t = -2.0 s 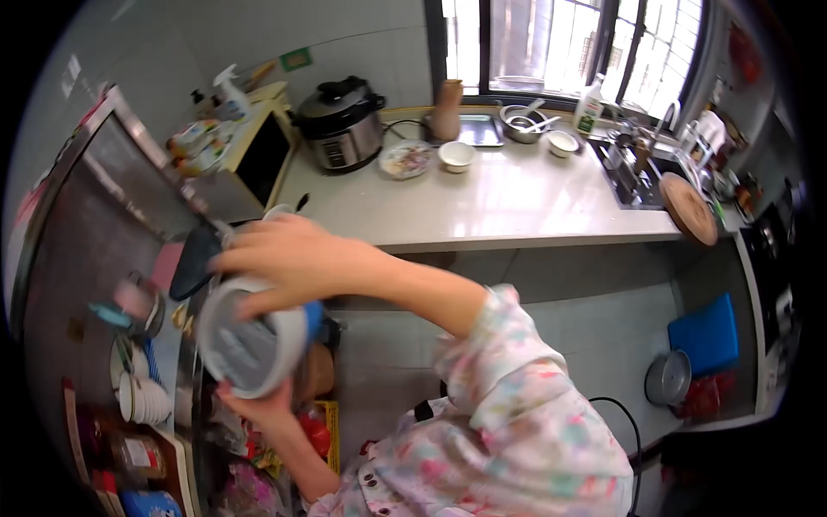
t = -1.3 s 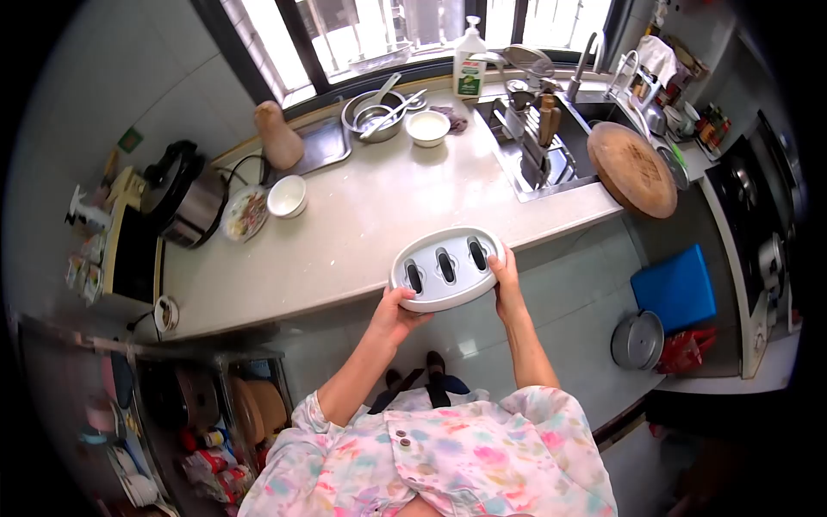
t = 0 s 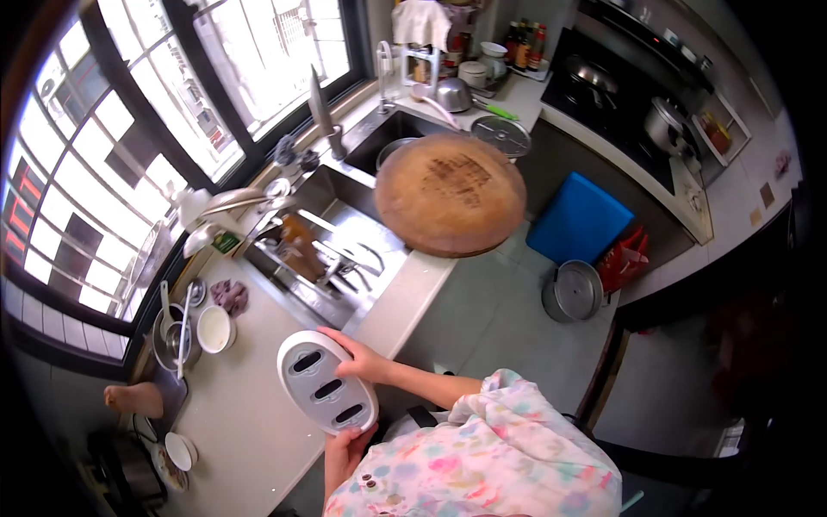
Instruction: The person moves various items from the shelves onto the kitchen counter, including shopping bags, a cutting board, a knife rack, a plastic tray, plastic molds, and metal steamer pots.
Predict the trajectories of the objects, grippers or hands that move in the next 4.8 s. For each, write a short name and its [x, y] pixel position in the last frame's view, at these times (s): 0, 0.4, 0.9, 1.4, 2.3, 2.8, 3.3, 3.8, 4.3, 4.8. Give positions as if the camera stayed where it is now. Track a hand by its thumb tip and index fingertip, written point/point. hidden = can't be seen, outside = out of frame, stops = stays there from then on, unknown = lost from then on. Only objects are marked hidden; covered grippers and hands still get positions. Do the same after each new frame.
blue and white oval container with three slots: [327, 385] [503, 272] [568, 161] [549, 105] hidden hidden hidden hidden hidden hidden
left hand: [358, 432]/[346, 405] [506, 329]/[500, 305] [573, 181]/[535, 168] [558, 124]/[536, 108] [502, 196]/[484, 202] [492, 466]/[475, 467] outside unknown
right hand: [339, 372]/[318, 329] [525, 300]/[534, 252] [584, 180]/[577, 166] [564, 113]/[556, 113] [518, 53]/[511, 47] [420, 337]/[387, 339] unknown

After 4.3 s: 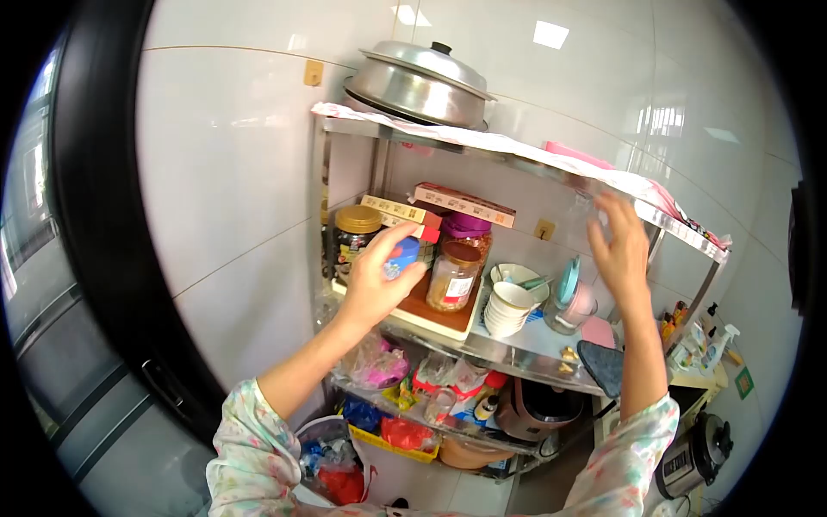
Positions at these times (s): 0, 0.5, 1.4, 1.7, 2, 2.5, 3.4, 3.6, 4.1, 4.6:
pink plastic tray with bear design: [578, 155] [578, 155] [578, 155] [578, 155] [578, 155] [587, 160] [570, 153] [568, 153] [614, 146] [692, 257]
clear plastic measuring cup: hidden [513, 118] [523, 71] [575, 86] [625, 137] [657, 173] [606, 131] [590, 125] [641, 140] [751, 287]
left hand: [420, 267]/[414, 226] [510, 165]/[500, 147] [507, 160]/[493, 143] [514, 165]/[505, 133] [579, 150]/[566, 129] [595, 169]/[595, 156] [579, 144]/[548, 143] [573, 143]/[558, 146] [607, 110]/[595, 96] [680, 278]/[678, 247]
right hand: [596, 224]/[602, 205] [544, 90]/[545, 87] [530, 72]/[547, 62] [593, 88]/[616, 87] [639, 140]/[652, 159] [665, 176]/[670, 198] [625, 118]/[618, 132] [608, 123]/[604, 136] [660, 142]/[648, 137] [737, 325]/[747, 305]

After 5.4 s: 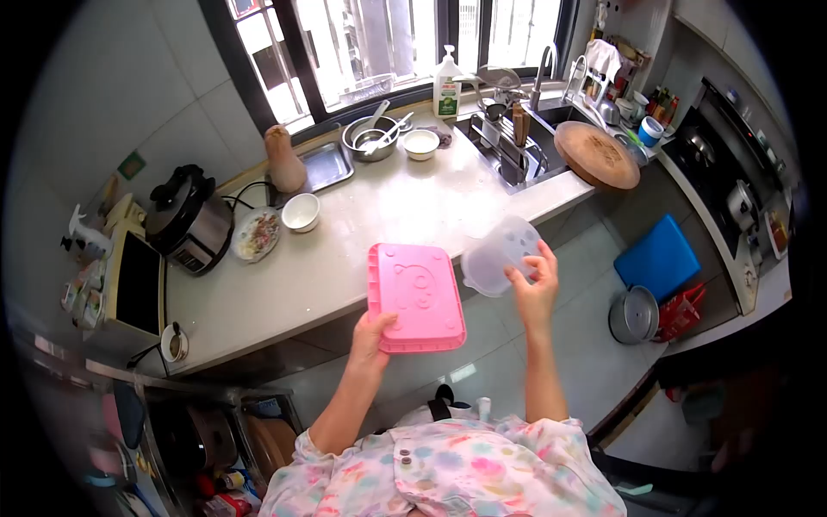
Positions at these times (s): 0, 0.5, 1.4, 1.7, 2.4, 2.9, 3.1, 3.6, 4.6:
pink plastic tray with bear design: [416, 296] [449, 216] [434, 214] stops
clear plastic measuring cup: [501, 256] [499, 198] [461, 148] stops
left hand: [393, 314]/[392, 301] [439, 224]/[434, 221] [422, 257]/[408, 259] [297, 350]/[283, 353] unknown
right hand: [509, 269]/[523, 266] [502, 201]/[512, 195] [411, 133]/[409, 122] [313, 172]/[299, 155] unknown

